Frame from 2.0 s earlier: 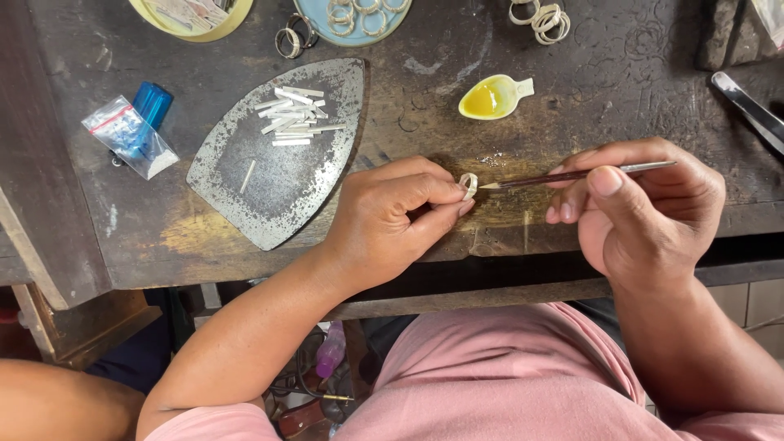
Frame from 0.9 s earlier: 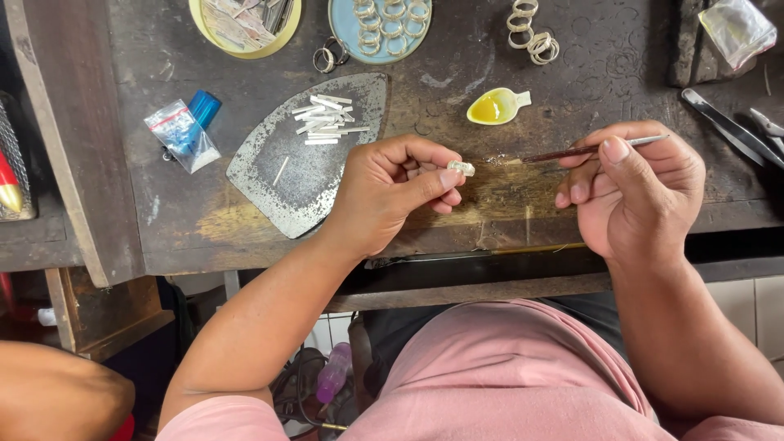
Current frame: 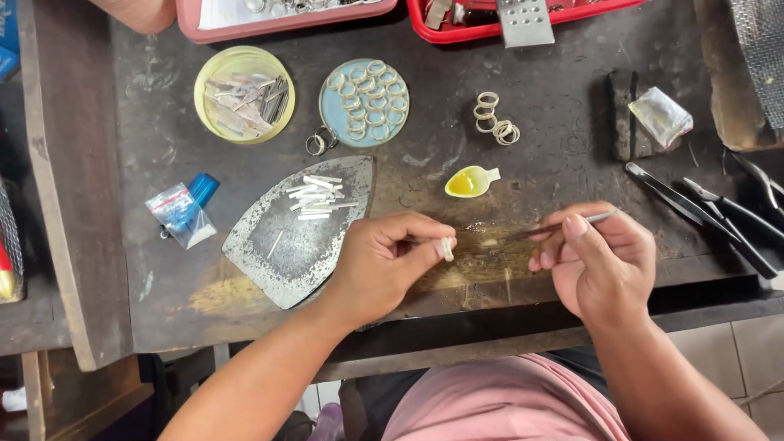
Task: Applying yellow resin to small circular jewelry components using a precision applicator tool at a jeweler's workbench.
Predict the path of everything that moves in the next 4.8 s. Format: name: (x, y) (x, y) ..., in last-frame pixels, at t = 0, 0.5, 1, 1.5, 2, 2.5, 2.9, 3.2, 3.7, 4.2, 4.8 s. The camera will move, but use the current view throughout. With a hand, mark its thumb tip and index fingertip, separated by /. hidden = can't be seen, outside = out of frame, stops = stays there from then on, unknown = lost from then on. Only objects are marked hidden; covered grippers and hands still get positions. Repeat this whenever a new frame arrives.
small silver ring: (447, 249) (460, 303) (451, 262) (444, 254) (446, 255) (446, 258) (445, 257) (438, 254) (439, 256) (445, 232) (452, 203)
thin brown-handled brush: (557, 228) (492, 259) (460, 218) (448, 205) (449, 209) (446, 212) (442, 213) (436, 209) (443, 207) (520, 142) (553, 174)
left hand: (448, 247)/(453, 239) (460, 297)/(474, 293) (451, 262)/(458, 252) (446, 251)/(450, 242) (448, 254)/(452, 245) (440, 257)/(451, 254) (441, 256)/(448, 247) (438, 254)/(443, 246) (441, 254)/(448, 251) (443, 229)/(451, 215) (450, 204)/(452, 190)
right hand: (569, 222)/(550, 226) (477, 259)/(489, 263) (595, 360)/(611, 397) (624, 356)/(632, 334) (557, 319)/(571, 275) (542, 315)/(566, 267) (531, 305)/(568, 244) (534, 307)/(551, 243) (470, 229)/(468, 195) (523, 139)/(504, 141) (548, 173)/(550, 175)

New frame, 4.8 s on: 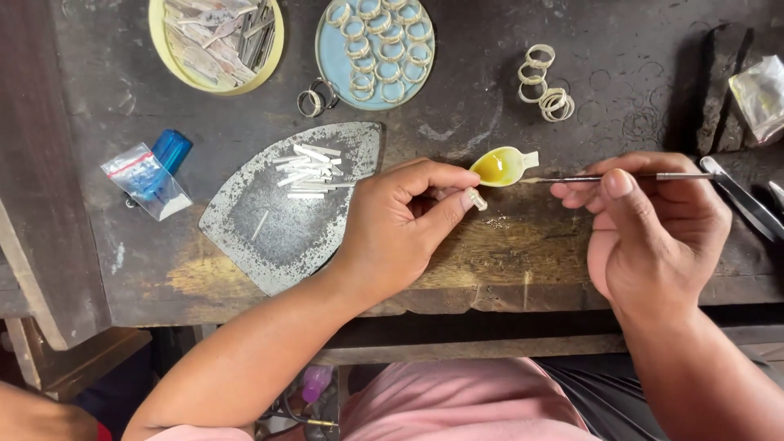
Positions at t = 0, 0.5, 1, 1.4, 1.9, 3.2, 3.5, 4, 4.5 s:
small silver ring: (477, 200) (484, 193) (482, 194) (480, 194) (471, 220) stops
thin brown-handled brush: (616, 178) (604, 168) (585, 169) (584, 169) (646, 187) (577, 223) (569, 227) (574, 225) (622, 212)
left hand: (474, 200)/(479, 184) (476, 202)/(484, 189) (472, 203)/(477, 193) (469, 202)/(478, 189) (461, 223)/(466, 222) (465, 223)/(469, 230) (465, 224)/(472, 228) (467, 222)/(472, 229) (470, 227)/(465, 231)
right hand: (610, 176)/(610, 175) (589, 170)/(593, 157) (567, 172)/(576, 161) (570, 168)/(578, 160) (615, 192)/(606, 180) (566, 229)/(567, 211) (555, 233)/(555, 215) (562, 232)/(562, 210) (623, 215)/(612, 233)

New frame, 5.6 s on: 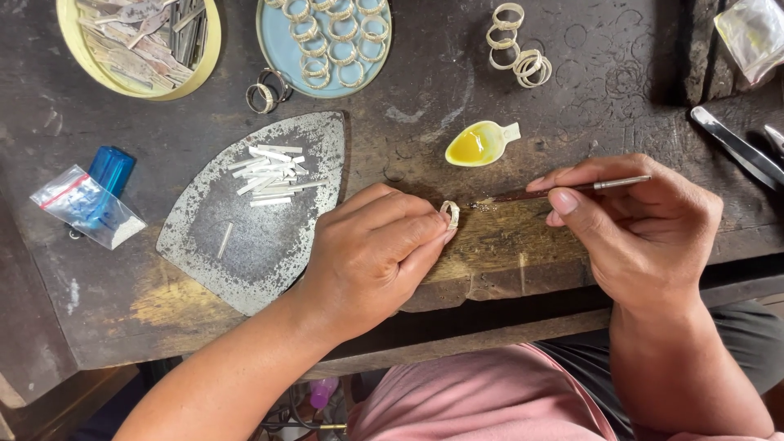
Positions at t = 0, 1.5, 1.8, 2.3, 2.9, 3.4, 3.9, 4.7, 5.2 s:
thin brown-handled brush: (565, 190) (585, 194) (565, 196) (564, 197) (565, 199) (565, 202) stops
left hand: (450, 218)/(446, 230) (454, 227)/(454, 226) (452, 228)/(459, 224) (451, 226)/(459, 224) (451, 225)/(459, 224) (445, 227)/(452, 225) (443, 231)/(446, 229) stops
right hand: (551, 192)/(567, 186) (604, 195)/(589, 188) (572, 199)/(566, 194) (563, 202)/(562, 187) (563, 209)/(561, 188) (570, 211)/(568, 185) (579, 208)/(568, 200) (572, 201)/(563, 199) (570, 203)/(564, 199)

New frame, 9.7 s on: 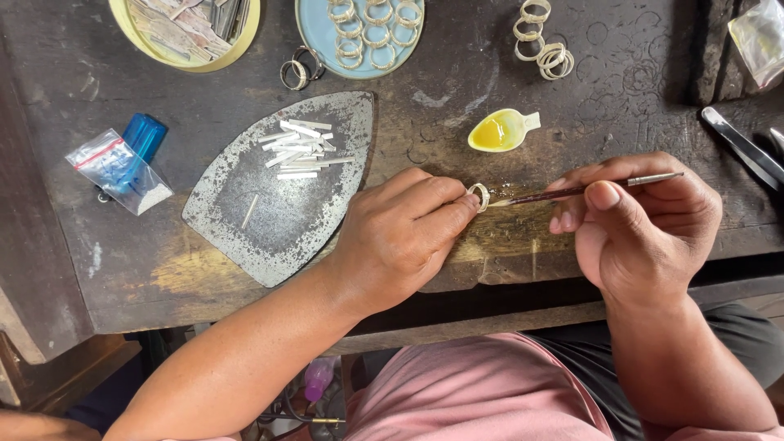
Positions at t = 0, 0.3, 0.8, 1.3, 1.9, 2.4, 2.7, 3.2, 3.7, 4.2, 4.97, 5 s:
right hand: (595, 189)/(592, 183) (593, 189)/(590, 183) (592, 191)/(589, 185) (593, 189)/(591, 185) (592, 188)/(585, 186) (589, 184)/(584, 184) (598, 181)/(585, 185) (629, 176)/(607, 178) (605, 185)/(588, 181) (600, 183)/(584, 178) (597, 195)/(576, 187) (595, 195)/(574, 187)

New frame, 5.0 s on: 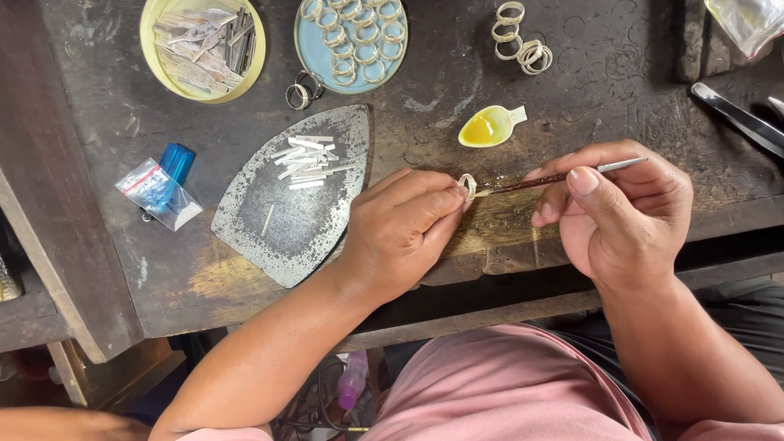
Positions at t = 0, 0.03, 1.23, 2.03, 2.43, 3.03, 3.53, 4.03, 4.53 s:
small silver ring: (467, 187) (466, 187) (465, 189) (452, 185) (454, 181) (450, 178) stops
thin brown-handled brush: (561, 176) (560, 176) (562, 175) (568, 169) (592, 166) (571, 119) (565, 122) (575, 171) (538, 199)
left hand: (465, 196)/(463, 202) (465, 196)/(463, 202) (464, 197)/(462, 203) (450, 193)/(451, 194) (444, 189)/(447, 182) (445, 183)/(445, 180) (442, 183)/(443, 183) (439, 184)/(436, 195) (436, 188)/(440, 189)
right hand: (575, 175)/(558, 170) (573, 175)/(557, 171) (579, 172)/(561, 168) (588, 163)/(575, 166) (604, 163)/(602, 156) (577, 110)/(573, 115) (573, 112)/(565, 115) (581, 172)/(588, 158) (538, 204)/(541, 192)

